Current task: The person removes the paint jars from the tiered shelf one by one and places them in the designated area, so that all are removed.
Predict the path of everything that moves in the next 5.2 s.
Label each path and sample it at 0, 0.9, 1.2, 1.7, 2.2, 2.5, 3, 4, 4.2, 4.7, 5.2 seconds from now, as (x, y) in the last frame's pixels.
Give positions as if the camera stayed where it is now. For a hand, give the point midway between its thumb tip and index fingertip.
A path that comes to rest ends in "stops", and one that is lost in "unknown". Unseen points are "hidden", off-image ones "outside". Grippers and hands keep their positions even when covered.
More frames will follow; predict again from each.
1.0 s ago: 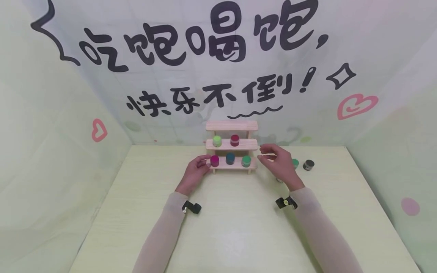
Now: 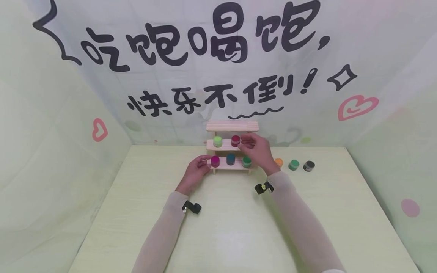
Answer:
dark red paint jar: (236, 140) (237, 143) (240, 144) (248, 149) (259, 153) (268, 156) (279, 161) (298, 174) (299, 176) stops
right hand: (241, 141) (235, 141) (239, 144) (247, 148) (259, 153) (269, 155) (280, 160) (299, 173) (300, 176) (300, 178) (303, 168)

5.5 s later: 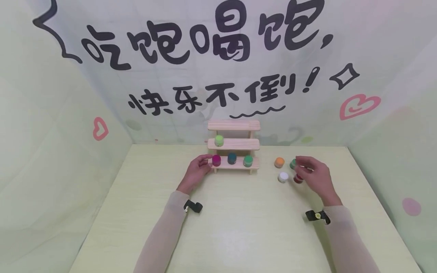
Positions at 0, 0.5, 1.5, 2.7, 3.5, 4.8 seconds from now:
lime green paint jar: (219, 140) (219, 140) (219, 140) (219, 140) (223, 142) (272, 152)
right hand: (298, 163) (282, 160) (247, 148) (219, 138) (222, 141) (274, 151)

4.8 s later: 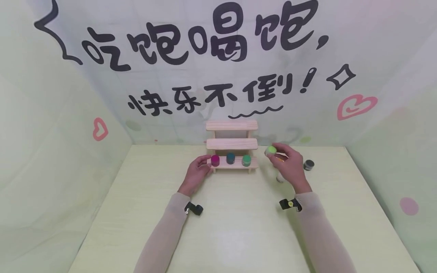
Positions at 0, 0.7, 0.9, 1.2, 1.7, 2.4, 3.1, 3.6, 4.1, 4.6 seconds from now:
lime green paint jar: (270, 151) (291, 160) (296, 162) (304, 166) (311, 172) (314, 178) stops
right hand: (272, 150) (292, 158) (298, 161) (306, 164) (313, 171) (315, 177) (315, 164) (292, 159) (265, 157) (253, 155)

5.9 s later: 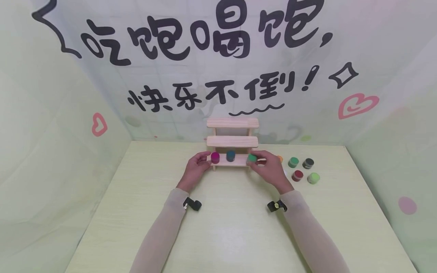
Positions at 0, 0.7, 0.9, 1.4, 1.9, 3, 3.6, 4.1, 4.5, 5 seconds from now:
emerald green paint jar: (251, 159) (261, 166) (263, 169) (271, 175) (280, 180) (286, 190) stops
right hand: (251, 158) (261, 166) (263, 168) (272, 174) (280, 180) (288, 191) (288, 183) (280, 175) (272, 170) (261, 163)

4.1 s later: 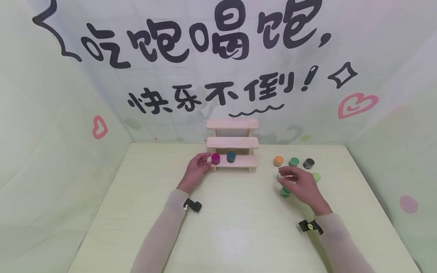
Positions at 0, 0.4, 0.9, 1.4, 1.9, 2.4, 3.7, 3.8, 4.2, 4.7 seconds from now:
dark teal paint jar: (231, 156) (231, 156) (231, 156) (231, 156) (231, 156) (231, 157) (234, 158) (235, 159) (238, 160) (248, 161)
right hand: (280, 175) (272, 170) (261, 163) (251, 159) (241, 156) (235, 156) (234, 158) (234, 159) (237, 160) (247, 161)

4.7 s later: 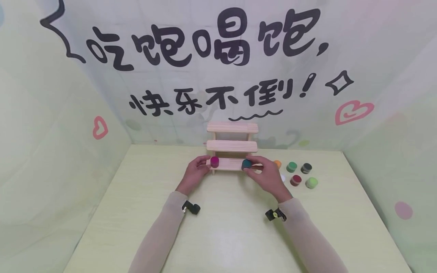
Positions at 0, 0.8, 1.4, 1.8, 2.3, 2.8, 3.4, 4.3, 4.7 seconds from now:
dark teal paint jar: (247, 165) (263, 169) (279, 175) (289, 179) (297, 185) (301, 193) (301, 196) (297, 198) (297, 198)
right hand: (246, 164) (264, 169) (280, 174) (289, 179) (298, 185) (302, 192) (303, 196) (297, 182) (289, 179)

